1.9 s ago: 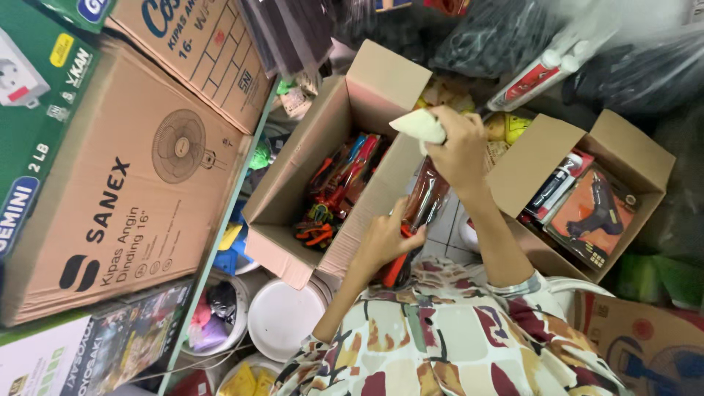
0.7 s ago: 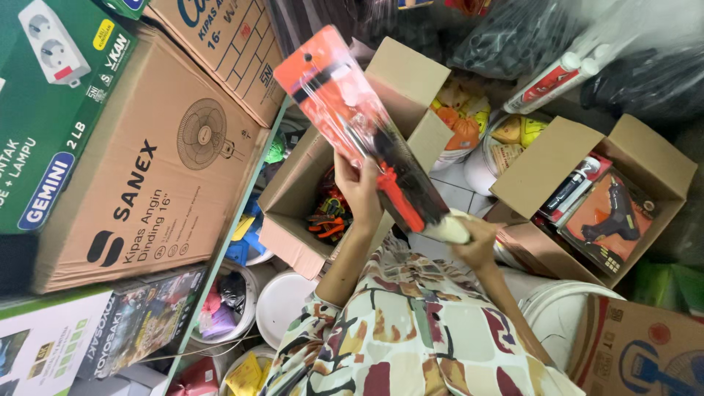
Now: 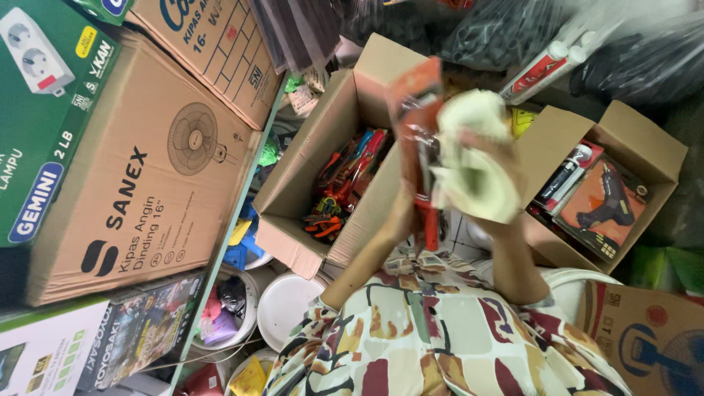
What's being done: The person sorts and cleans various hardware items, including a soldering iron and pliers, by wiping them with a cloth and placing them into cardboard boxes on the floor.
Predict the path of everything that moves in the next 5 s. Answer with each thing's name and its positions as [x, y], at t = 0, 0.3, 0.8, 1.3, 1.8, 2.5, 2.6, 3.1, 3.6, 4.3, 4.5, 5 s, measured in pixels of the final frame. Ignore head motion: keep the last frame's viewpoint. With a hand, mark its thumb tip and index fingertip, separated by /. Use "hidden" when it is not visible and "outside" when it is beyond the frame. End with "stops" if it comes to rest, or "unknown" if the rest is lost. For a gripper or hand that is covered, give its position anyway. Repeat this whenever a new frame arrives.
soldering iron in orange blister pack: [419, 148] [421, 162] [409, 147] [383, 165] [371, 161] [349, 151] [348, 151] [341, 166] [364, 171] [444, 75] [408, 52] [392, 40]
pale yellow cloth: [476, 157] [429, 151] [447, 179] [491, 160] [451, 181] [492, 192] [484, 201] [479, 207] [442, 212] [486, 81] [453, 123] [452, 65]
left hand: [404, 179]/[425, 164] [406, 192]/[421, 169] [418, 193]/[408, 161] [387, 201]/[410, 186] [378, 198]/[405, 164] [335, 184]/[385, 136] [330, 181]/[379, 134] [319, 190]/[363, 146] [348, 189]/[368, 164] [417, 75]/[431, 83] [385, 61]/[404, 73] [367, 52]/[379, 78]
right hand: [442, 188]/[467, 139] [421, 175]/[425, 142] [459, 197]/[469, 163] [529, 161]/[505, 140] [440, 187]/[457, 164] [510, 181]/[496, 169] [487, 198]/[483, 181] [492, 202]/[480, 194] [431, 225]/[426, 212] [486, 77]/[474, 74] [450, 115]/[443, 114] [455, 58]/[443, 66]

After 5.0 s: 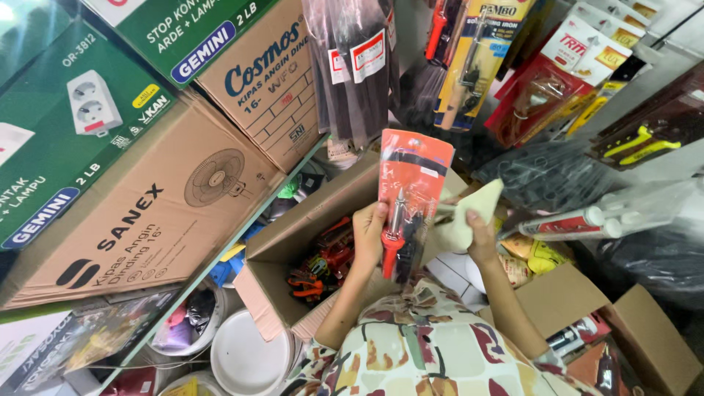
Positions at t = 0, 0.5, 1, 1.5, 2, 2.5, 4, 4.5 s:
soldering iron in orange blister pack: [409, 201] [391, 169] [405, 92] [421, 39] [433, 20] outside hidden hidden
pale yellow cloth: [468, 218] [432, 196] [446, 112] [460, 60] [444, 79] [427, 92] [428, 228] [424, 246]
left hand: [382, 206]/[386, 226] [370, 176]/[378, 193] [386, 100]/[392, 119] [398, 53]/[410, 62] [409, 29]/[412, 45] outside/[421, 7] [351, 241]/[359, 229] [329, 280]/[334, 269]
right hand: [471, 215]/[459, 213] [428, 200]/[423, 198] [424, 107]/[419, 113] [440, 53]/[435, 59] [438, 74]/[429, 70] [439, 85]/[423, 85] [444, 225]/[439, 210] [431, 242]/[421, 227]

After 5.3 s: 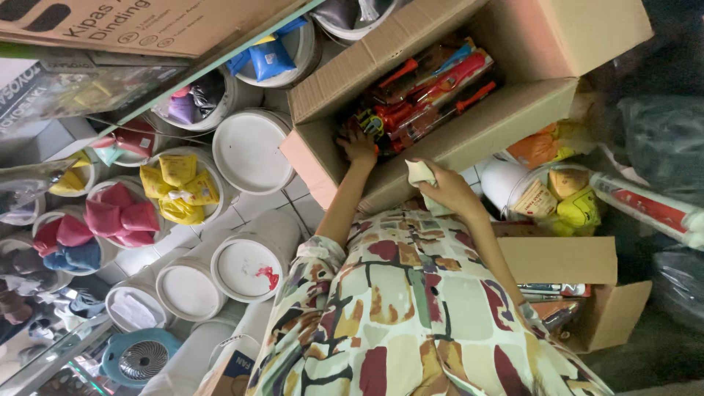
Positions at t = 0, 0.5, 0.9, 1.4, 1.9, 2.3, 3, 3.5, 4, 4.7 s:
pale yellow cloth: [425, 183] [423, 179] [487, 151] [495, 176] [647, 256] [573, 262] outside [699, 373] outside outside
orange-handled long-nose pliers: [361, 130] [364, 128] [403, 138] [458, 215] [484, 215] [516, 222] [609, 334] [665, 353] outside hidden
left hand: [375, 144]/[368, 128] [373, 142]/[375, 123] [401, 159]/[397, 122] [454, 240]/[453, 205] [500, 237]/[497, 203] [539, 239]/[522, 206] [591, 291]/[603, 272] [606, 326]/[625, 319] outside unknown
right hand: [417, 186]/[416, 160] [418, 183]/[419, 158] [514, 150]/[515, 128] [492, 179]/[507, 166] [696, 277]/[700, 242] [529, 250]/[576, 229] outside [691, 364]/[703, 360] outside unknown

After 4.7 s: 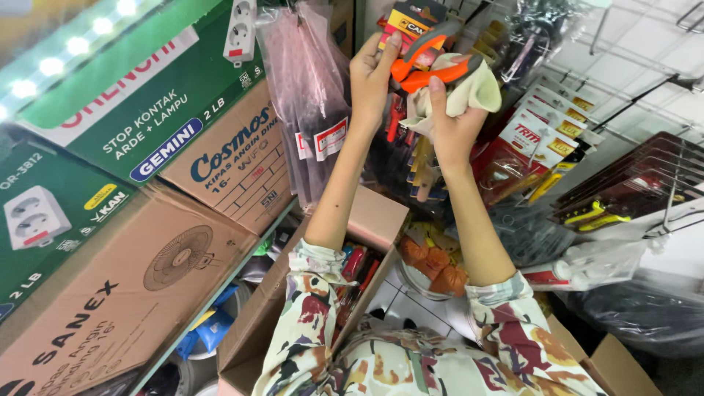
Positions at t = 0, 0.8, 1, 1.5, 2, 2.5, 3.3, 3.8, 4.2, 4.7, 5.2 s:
pale yellow cloth: [456, 96] [462, 138] [465, 165] [452, 173] [447, 179] [449, 226] [403, 323] [376, 328] [378, 335] [389, 350] [418, 360]
orange-handled long-nose pliers: [421, 61] [439, 18] outside [468, 1] outside hidden hidden hidden hidden hidden hidden
left hand: [396, 37]/[404, 45] outside outside outside outside [365, 157]/[374, 149] [307, 362]/[312, 353] [293, 322]/[292, 310] [314, 322]/[295, 306] [314, 325]/[312, 325] [295, 309]/[294, 298]
right hand: [434, 82]/[456, 61] [449, 132]/[472, 110] [448, 157]/[464, 136] [434, 170]/[442, 150] [428, 177]/[435, 156] [432, 218]/[441, 201] [393, 319]/[396, 302] [365, 325]/[368, 309] [370, 330]/[376, 315] [381, 347]/[390, 331] [410, 353]/[423, 342]

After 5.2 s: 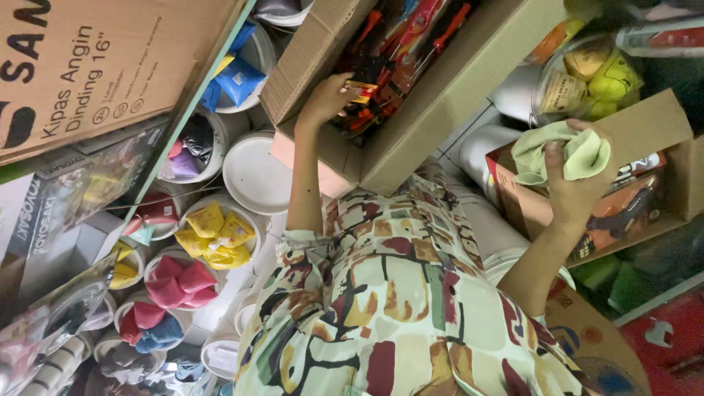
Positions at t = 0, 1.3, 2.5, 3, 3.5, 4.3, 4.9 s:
pale yellow cloth: [559, 154] [537, 176] [518, 212] [612, 240] [700, 258] [677, 236] [675, 246]
orange-handled long-nose pliers: [357, 99] [357, 110] [468, 190] [590, 211] [612, 224] [617, 209] [617, 203]
black, red and yellow pliers backing card: [359, 92] hidden [416, 164] [483, 192] [590, 192] [672, 201] [624, 163]
left hand: [358, 91]/[352, 76] [370, 114]/[371, 116] [440, 157]/[437, 148] [420, 174]/[478, 156] [516, 197]/[588, 162] [638, 211]/[661, 174] [596, 166]/[602, 165]
right hand: [549, 145]/[573, 132] [531, 166]/[551, 151] [490, 247]/[506, 175] [617, 253]/[623, 208] [692, 276]/[680, 238] [695, 255]/[680, 221] [677, 244]/[679, 209]

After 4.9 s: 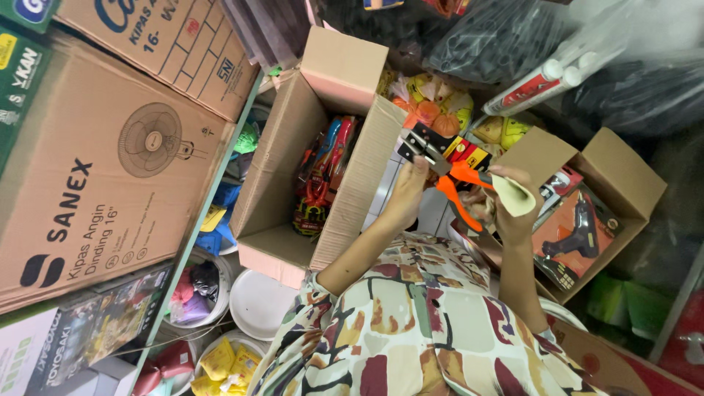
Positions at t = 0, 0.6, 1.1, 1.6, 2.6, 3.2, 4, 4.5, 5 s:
pale yellow cloth: [507, 196] [526, 190] [520, 200] [506, 215] [526, 193] [602, 161] [556, 135] [506, 162] [571, 87]
orange-handled long-nose pliers: [453, 179] [466, 190] [457, 199] [447, 180] [488, 189] [458, 183] [456, 188] [435, 208] [463, 174]
black, red and yellow pliers backing card: [443, 151] [453, 169] [452, 177] [436, 158] [453, 190] [433, 179] [433, 187] [435, 175] [437, 162]
left hand: [418, 157]/[440, 160] [417, 191]/[452, 189] [441, 200]/[447, 165] [416, 171]/[432, 175] [441, 199]/[458, 190] [446, 203]/[452, 199] [443, 217]/[448, 208] [447, 229]/[454, 202] [445, 200]/[449, 180]
right hand: [500, 192]/[499, 170] [535, 194]/[525, 167] [510, 202]/[517, 174] [483, 254]/[540, 178] [536, 173]/[526, 163] [672, 198]/[605, 145] [646, 130]/[617, 108] [450, 198]/[467, 165] [574, 77]/[553, 86]

